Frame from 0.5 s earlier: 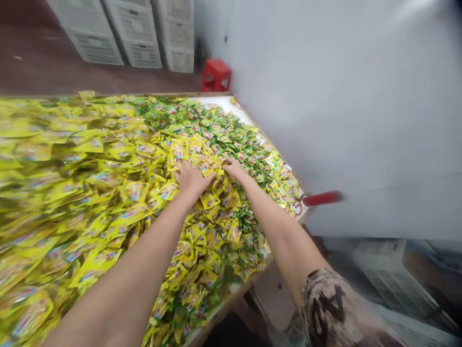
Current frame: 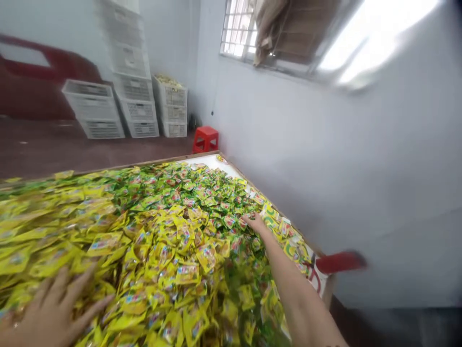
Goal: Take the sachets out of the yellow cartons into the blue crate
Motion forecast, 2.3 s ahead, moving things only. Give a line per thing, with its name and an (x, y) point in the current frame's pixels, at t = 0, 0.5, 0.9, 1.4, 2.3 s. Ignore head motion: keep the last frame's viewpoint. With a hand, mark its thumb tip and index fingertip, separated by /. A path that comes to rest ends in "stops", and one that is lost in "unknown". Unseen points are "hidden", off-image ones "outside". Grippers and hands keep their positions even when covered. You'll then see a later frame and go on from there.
right hand: (243, 216)/(249, 213) (206, 237)/(212, 232) outside/(103, 337) unknown

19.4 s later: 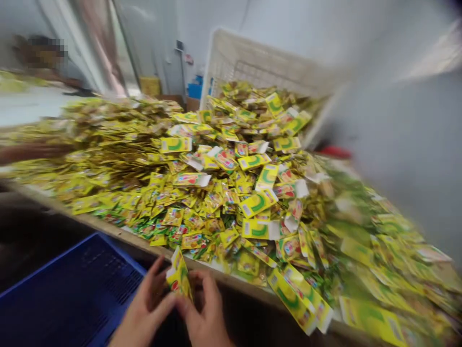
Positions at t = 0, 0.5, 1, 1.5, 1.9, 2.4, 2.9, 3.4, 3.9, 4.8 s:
yellow carton: (179, 276) (206, 269) (166, 249) (176, 243) (176, 245) (177, 246) (177, 243) (167, 235) (182, 245) (198, 295)
small yellow sachet: hidden hidden hidden hidden hidden hidden (198, 248) (198, 233) (201, 233) (203, 269)
right hand: (180, 296)/(187, 274) (228, 274)/(224, 270) (228, 240)/(228, 229) (210, 239)/(213, 224) (204, 244)/(209, 233) (201, 247)/(200, 241) (192, 253)/(190, 238) (196, 234)/(198, 224) (194, 233)/(195, 224) (205, 272)/(198, 268)

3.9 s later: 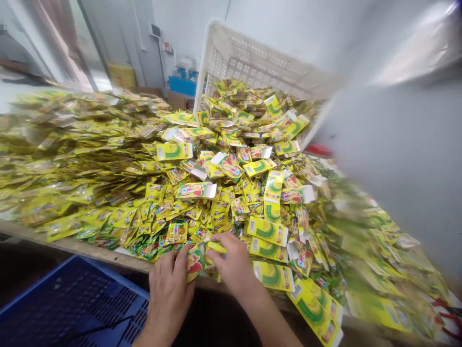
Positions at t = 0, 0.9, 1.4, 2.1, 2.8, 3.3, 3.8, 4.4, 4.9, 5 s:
yellow carton: (193, 263) (223, 318) outside outside outside outside outside outside stops
small yellow sachet: (216, 249) (226, 289) hidden hidden hidden hidden hidden hidden hidden hidden
left hand: (186, 270)/(188, 246) (230, 321)/(227, 308) (223, 346)/(228, 324) (211, 333)/(219, 323) (213, 319)/(216, 320) (211, 337)/(213, 332) unknown
right hand: (209, 250)/(209, 240) (228, 292)/(221, 289) (214, 340)/(210, 325) (231, 326)/(227, 331) (225, 313)/(216, 319) (220, 336)/(219, 326) outside/(225, 337) (226, 338)/(224, 337) (227, 328)/(228, 332) (225, 327)/(226, 332)

